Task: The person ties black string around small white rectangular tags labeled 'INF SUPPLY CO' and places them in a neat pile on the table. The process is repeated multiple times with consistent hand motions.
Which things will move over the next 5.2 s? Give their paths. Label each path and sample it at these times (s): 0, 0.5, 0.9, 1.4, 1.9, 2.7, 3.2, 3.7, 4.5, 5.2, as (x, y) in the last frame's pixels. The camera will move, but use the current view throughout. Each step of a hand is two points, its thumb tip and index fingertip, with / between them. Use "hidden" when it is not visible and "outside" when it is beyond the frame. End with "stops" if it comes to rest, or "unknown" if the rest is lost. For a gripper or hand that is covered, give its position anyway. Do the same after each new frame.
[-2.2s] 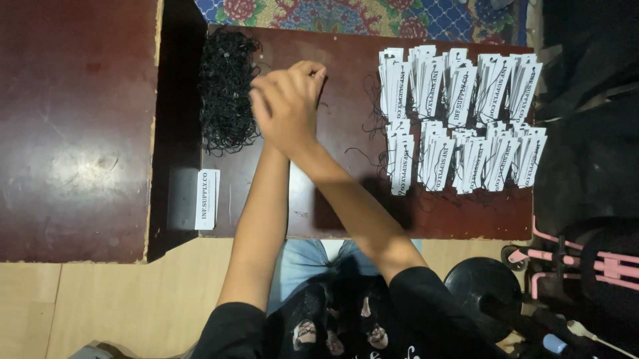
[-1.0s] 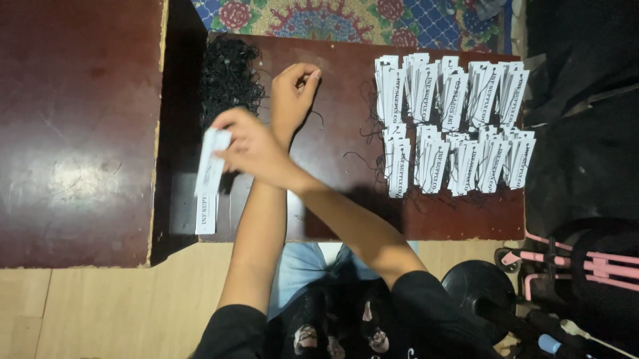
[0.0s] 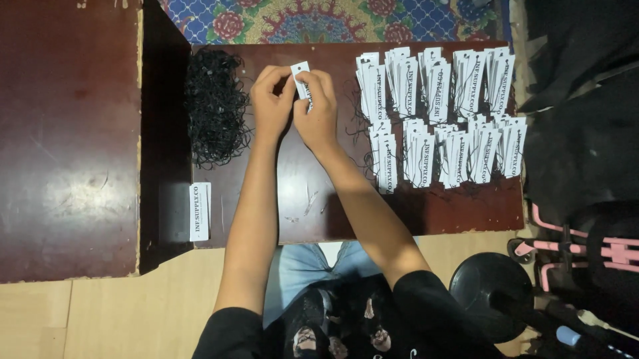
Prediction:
white INF SUPPLY CO tag: (304, 86) (311, 86) (309, 88) (314, 89) (290, 82) (274, 85) (277, 82) (277, 81) (265, 72) (283, 77)
black string loop: (292, 84) (298, 80) (298, 81) (303, 84) (281, 83) (266, 90) (268, 87) (268, 89) (285, 97) (292, 99)
left hand: (293, 76)/(300, 74) (297, 77)/(305, 73) (296, 76)/(304, 73) (300, 78)/(310, 83) (277, 67)/(281, 71) (252, 64)/(258, 63) (254, 64)/(260, 62) (254, 65)/(259, 61) (259, 67)/(265, 76) (282, 74)/(285, 76)
right hand: (310, 101)/(298, 78) (304, 87)/(306, 70) (306, 81)/(303, 73) (314, 82)/(309, 83) (289, 112)/(285, 117) (274, 110)/(276, 96) (282, 101)/(285, 87) (284, 99)/(282, 90) (290, 98)/(288, 92) (289, 96)/(289, 88)

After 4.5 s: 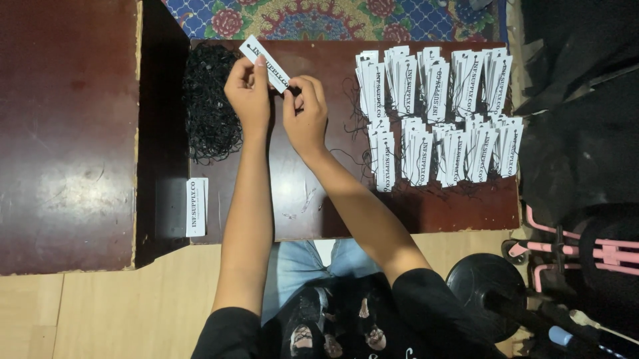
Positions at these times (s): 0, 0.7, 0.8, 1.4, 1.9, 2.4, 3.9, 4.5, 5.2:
white INF SUPPLY CO tag: (266, 65) (284, 70) (284, 71) (282, 71) (281, 74) (285, 71) (531, 69) (510, 81) (500, 85)
black string loop: (286, 91) (292, 93) (292, 94) (292, 100) (291, 101) (296, 104) hidden hidden hidden
left hand: (260, 60)/(266, 70) (282, 67)/(285, 70) (283, 67)/(286, 69) (281, 66)/(283, 70) (279, 67)/(282, 73) (278, 66)/(283, 72) (274, 60)/(287, 67) (272, 60)/(285, 67) (187, 72)/(226, 67)
right hand: (290, 92)/(288, 86) (289, 90)/(289, 82) (289, 90)/(288, 80) (287, 91)/(285, 78) (284, 92)/(283, 81) (289, 92)/(288, 84) (517, 87)/(530, 84) (496, 100)/(506, 95) (286, 117)/(286, 113)

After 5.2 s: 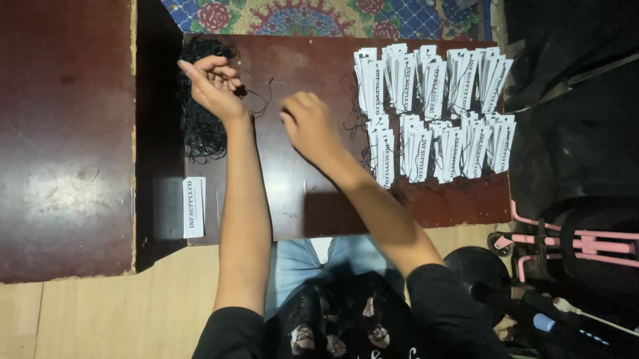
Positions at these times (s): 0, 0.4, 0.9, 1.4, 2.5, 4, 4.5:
black string loop: (262, 100) (242, 84) (271, 67) (286, 90) (306, 83) (306, 98) (305, 99)
left hand: (184, 67)/(223, 63) (180, 68)/(220, 64) (258, 60)/(268, 74) (239, 55)/(253, 80) (303, 75)/(309, 76) (297, 75)/(297, 76) (298, 74)/(296, 77)
right hand: (285, 114)/(285, 110) (249, 95)/(252, 94) (277, 56)/(268, 57) (327, 74)/(324, 68) (304, 84)/(302, 98) (202, 184)/(203, 168) (194, 198)/(191, 179)

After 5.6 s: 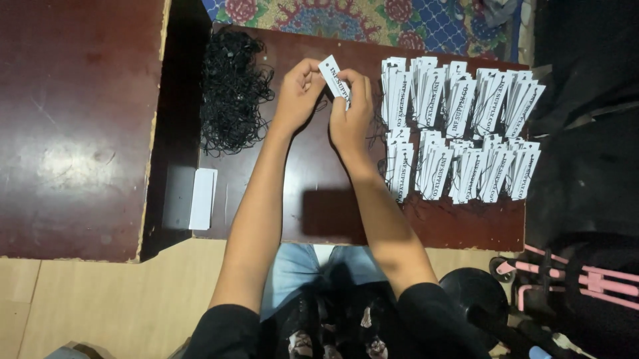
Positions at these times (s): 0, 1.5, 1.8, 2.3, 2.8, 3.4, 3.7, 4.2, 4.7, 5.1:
white INF SUPPLY CO tag: (335, 82) (340, 91) (338, 84) (329, 81) (306, 71) (313, 69) (310, 69) (330, 65) (428, 61) (425, 92)
black string loop: (321, 101) (326, 91) (329, 85) (312, 89) (293, 81) (307, 87) (318, 100) (337, 100) hidden hidden
left hand: (323, 72)/(330, 74) (326, 73)/(329, 82) (329, 75)/(330, 85) (306, 62)/(310, 66) (279, 52)/(288, 57) (301, 56)/(305, 66) (311, 61)/(310, 71) (307, 62)/(320, 69) (305, 54)/(318, 62) (304, 53)/(316, 62)
right hand: (343, 99)/(339, 77) (335, 83)/(339, 73) (337, 83)/(335, 77) (315, 124)/(313, 132) (309, 104)/(314, 96) (315, 94)/(318, 81) (313, 98)/(317, 83) (332, 90)/(335, 80) (412, 88)/(426, 89) (395, 109)/(407, 111)

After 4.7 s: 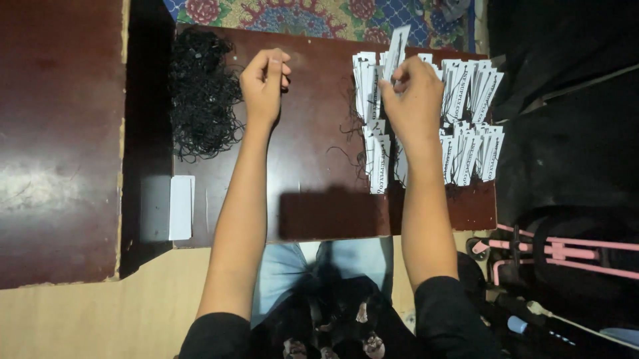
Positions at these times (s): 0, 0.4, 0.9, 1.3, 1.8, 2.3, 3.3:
white INF SUPPLY CO tag: (395, 55) (395, 86) (400, 90) stops
black string loop: hidden hidden (251, 90) (239, 83) (281, 82) (269, 61) (277, 98)
left hand: (275, 53)/(288, 61) (273, 52)/(286, 60) (186, 64)/(228, 62) (178, 65)/(222, 65) (264, 65)/(270, 89) (216, 57)/(243, 73) (250, 51)/(258, 52)
right hand: (383, 82)/(396, 82) (367, 104)/(379, 105) (277, 105)/(281, 95) (244, 97)/(242, 93) (296, 77)/(293, 75) (307, 26)/(304, 23) (288, 126)/(291, 127)

